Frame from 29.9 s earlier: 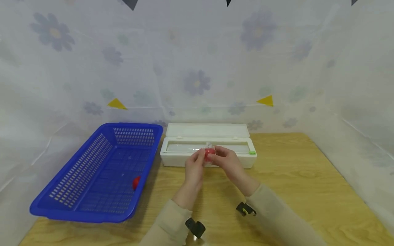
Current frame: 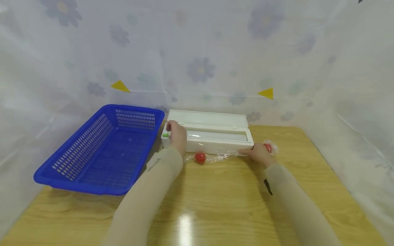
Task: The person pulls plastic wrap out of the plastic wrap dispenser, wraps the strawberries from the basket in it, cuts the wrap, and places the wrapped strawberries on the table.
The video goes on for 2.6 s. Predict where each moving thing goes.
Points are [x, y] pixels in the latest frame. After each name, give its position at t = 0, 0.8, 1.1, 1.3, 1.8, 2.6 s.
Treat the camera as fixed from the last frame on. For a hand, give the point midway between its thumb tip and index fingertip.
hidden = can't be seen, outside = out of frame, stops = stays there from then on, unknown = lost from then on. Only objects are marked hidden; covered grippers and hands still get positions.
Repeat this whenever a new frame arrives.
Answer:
red strawberry: [200, 158] [203, 159] [204, 156] [205, 157] [207, 160] [208, 165]
clear plastic wrap sheet: [210, 156] [214, 159] [215, 158] [213, 158] [209, 160] [208, 165]
left hand: [177, 135] [206, 157] [207, 155] [208, 157] [210, 161] [209, 163]
right hand: [246, 153] [248, 164] [242, 159] [225, 159] [211, 162] [214, 169]

